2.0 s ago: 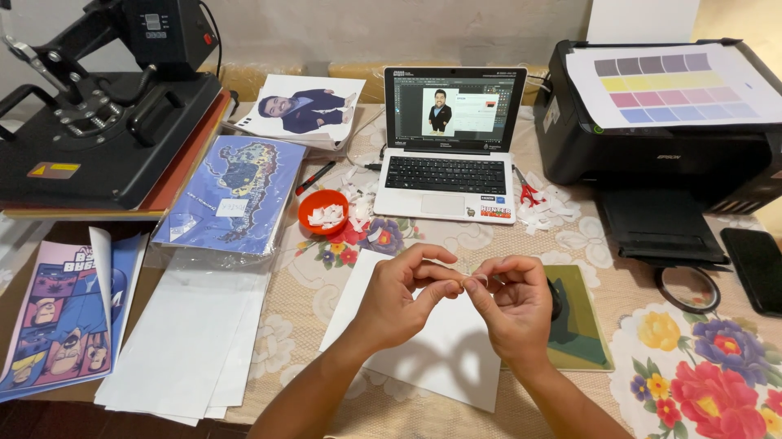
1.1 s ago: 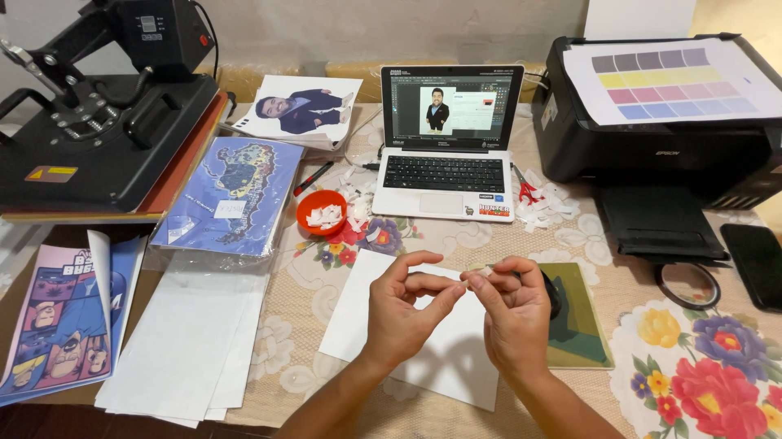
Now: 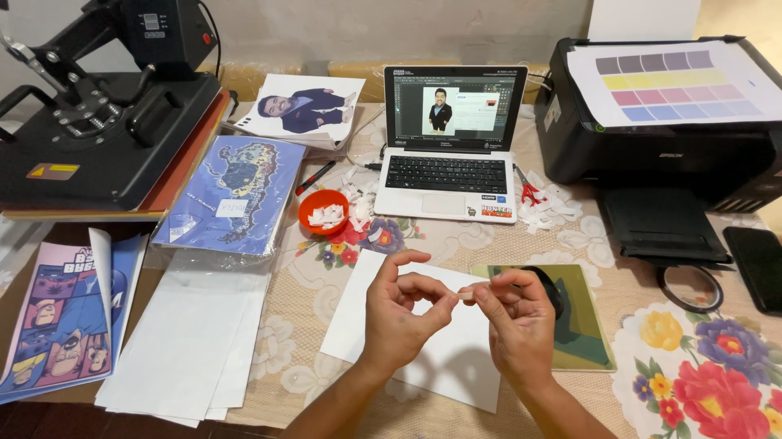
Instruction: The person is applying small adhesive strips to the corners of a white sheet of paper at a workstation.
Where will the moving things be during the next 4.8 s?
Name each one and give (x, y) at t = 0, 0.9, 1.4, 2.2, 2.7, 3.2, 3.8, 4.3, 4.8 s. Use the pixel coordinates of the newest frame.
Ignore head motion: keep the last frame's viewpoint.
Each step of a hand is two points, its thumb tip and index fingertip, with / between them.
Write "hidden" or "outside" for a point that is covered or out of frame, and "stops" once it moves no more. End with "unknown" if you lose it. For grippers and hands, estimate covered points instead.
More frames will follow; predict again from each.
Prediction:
white paper sheet: (428, 341) (428, 341) (428, 341) (428, 341) (428, 341) (410, 329) (385, 326) hidden (484, 228)
left hand: (454, 298)/(431, 262) (450, 303)/(431, 264) (454, 316)/(445, 303) (323, 212)/(327, 216) (346, 226)/(342, 229) (374, 273)/(357, 265) (365, 249)/(364, 225) (334, 310)/(358, 256) (399, 278)/(374, 301)
right hand: (481, 292)/(495, 284) (478, 298)/(488, 285) (478, 301)/(491, 287) (480, 291)/(486, 275) (467, 307)/(475, 279) (450, 323)/(462, 262) (454, 280)/(448, 265) (523, 239)/(534, 215) (533, 249)/(548, 210)

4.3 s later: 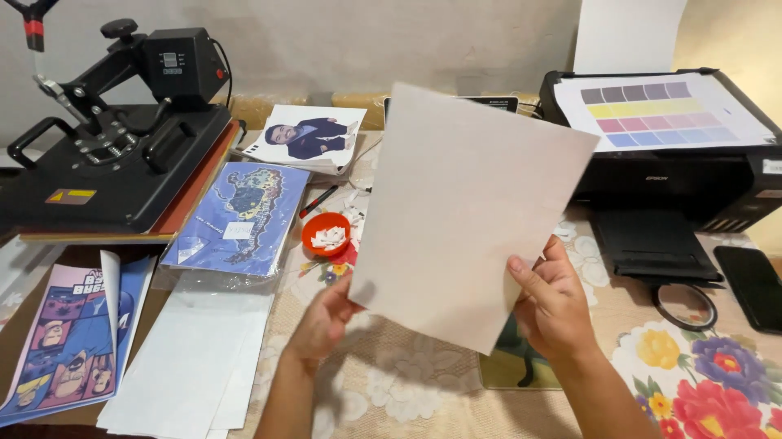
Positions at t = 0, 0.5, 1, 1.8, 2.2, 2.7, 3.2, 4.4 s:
white paper sheet: (462, 213) (466, 226) (424, 235) (395, 264) (408, 283) (406, 285) (400, 287) (388, 280)
left hand: (334, 327)/(358, 275) (398, 295)/(374, 318) (277, 334)/(366, 269) (438, 305)/(439, 302) (443, 324)/(458, 328) (442, 324)/(457, 323) (440, 324)/(458, 340) (436, 325)/(456, 358)
right hand: (514, 257)/(525, 234) (525, 267)/(539, 229) (517, 266)/(525, 264) (469, 322)/(476, 307) (476, 331)/(458, 330) (464, 333)/(451, 334) (455, 335)/(450, 336) (460, 322)/(473, 319)

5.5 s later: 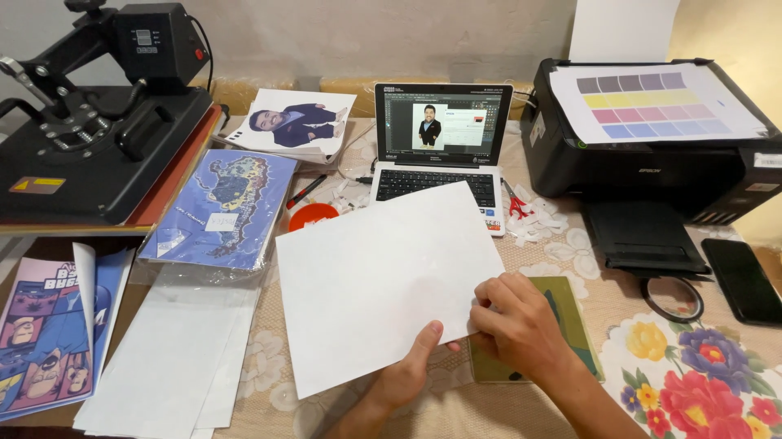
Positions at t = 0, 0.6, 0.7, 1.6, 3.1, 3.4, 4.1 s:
white paper sheet: (386, 284) (380, 275) (386, 275) (348, 291) (397, 340) (398, 354) (398, 354)
small white adhesive strip: hidden hidden hidden (455, 312) (488, 305) hidden hidden
left hand: (438, 323)/(458, 349) (427, 318)/(448, 346) (427, 317)/(446, 344) (415, 306)/(441, 322) (423, 371)/(430, 378) unknown
right hand: (485, 304)/(489, 322) (473, 310)/(467, 313) (466, 314)/(469, 315) (452, 324)/(463, 315) (486, 308)/(504, 310) (450, 323)/(468, 323) (440, 319)/(457, 323)

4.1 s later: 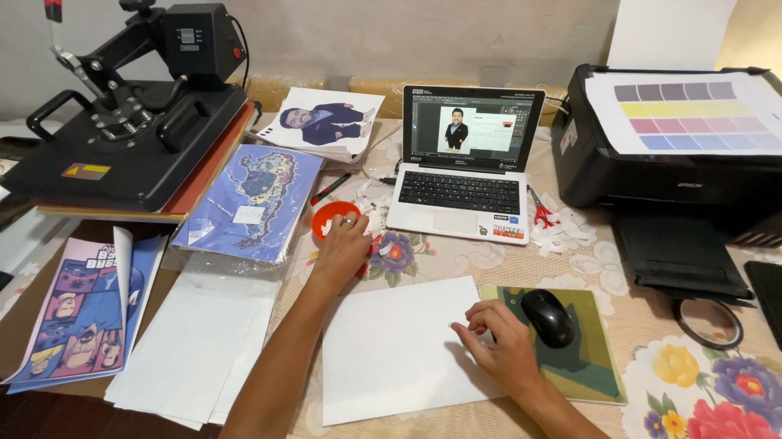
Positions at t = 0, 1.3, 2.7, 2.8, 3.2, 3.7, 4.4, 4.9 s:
small white adhesive strip: hidden (449, 298) (456, 320) (457, 319) (461, 321) (465, 322) (472, 327) (473, 327)
left hand: (361, 246)/(360, 250) (433, 301)/(436, 298) (453, 324)/(455, 327) (453, 324)/(458, 329) (454, 323)/(459, 327) (454, 328)/(466, 329) (456, 337)/(463, 335) (452, 333)/(459, 338)
right hand: (455, 327)/(472, 332) (453, 321)/(455, 314) (459, 328)/(466, 323) (459, 329)/(468, 323) (463, 328)/(472, 322) (465, 328)/(475, 324) (461, 333)/(477, 327) (463, 338)/(472, 314)

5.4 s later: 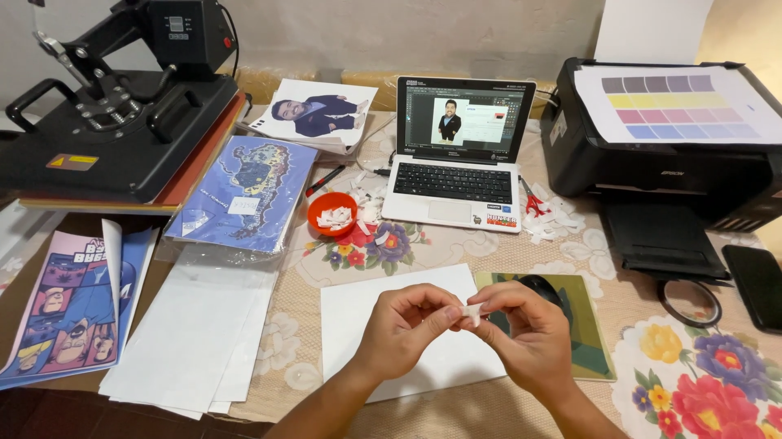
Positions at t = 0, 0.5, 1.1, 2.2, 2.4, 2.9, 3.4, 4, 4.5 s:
small white adhesive strip: (472, 312) (479, 308) (487, 302) (480, 311) (478, 317) (479, 313) (466, 313) (463, 315) (450, 315)
left hand: (457, 311)/(462, 315) (465, 312)/(466, 315) (465, 308)/(466, 312) (473, 316)/(467, 325) (470, 318)/(467, 325) (459, 311)/(461, 320) (457, 314)/(455, 324) (461, 319)/(456, 324) (437, 313)/(440, 314)
right hand: (470, 323)/(484, 314) (478, 315)/(482, 310) (483, 310)/(500, 308) (490, 311)/(512, 297) (495, 307)/(511, 301) (504, 297)/(502, 286) (480, 307)/(495, 294) (470, 315)/(485, 304) (463, 309)/(476, 299)

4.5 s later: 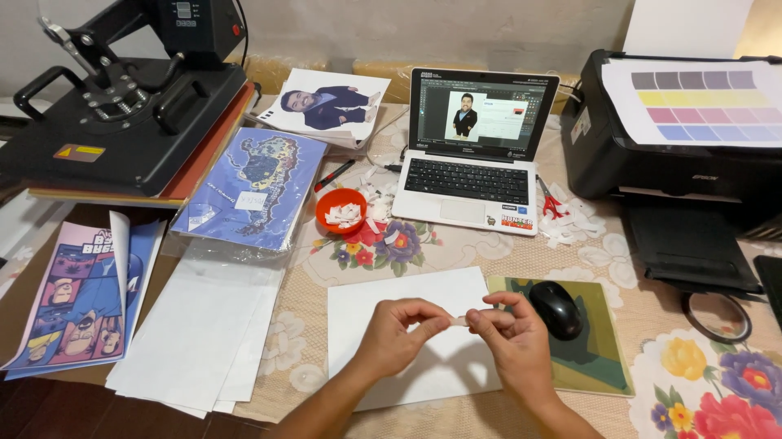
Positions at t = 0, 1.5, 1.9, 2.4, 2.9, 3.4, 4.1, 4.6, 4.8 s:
white paper sheet: (423, 344) (415, 344) (427, 326) (438, 254) (434, 265) (432, 252) (422, 249) (425, 264) (425, 268)
left hand: (448, 319)/(451, 320) (338, 213)/(343, 216) (338, 264)/(337, 262) (386, 393)/(396, 357) (488, 357)/(482, 312) (477, 342)/(477, 322) (470, 326)/(466, 306) (471, 331)/(461, 306) (472, 332)/(459, 306)
right hand: (475, 315)/(488, 304) (491, 301)/(496, 289) (504, 290)/(498, 272) (541, 294)/(549, 263) (510, 324)/(536, 306) (494, 339)/(521, 347) (485, 321)/(493, 315) (488, 322)/(492, 317) (487, 323)/(494, 321)

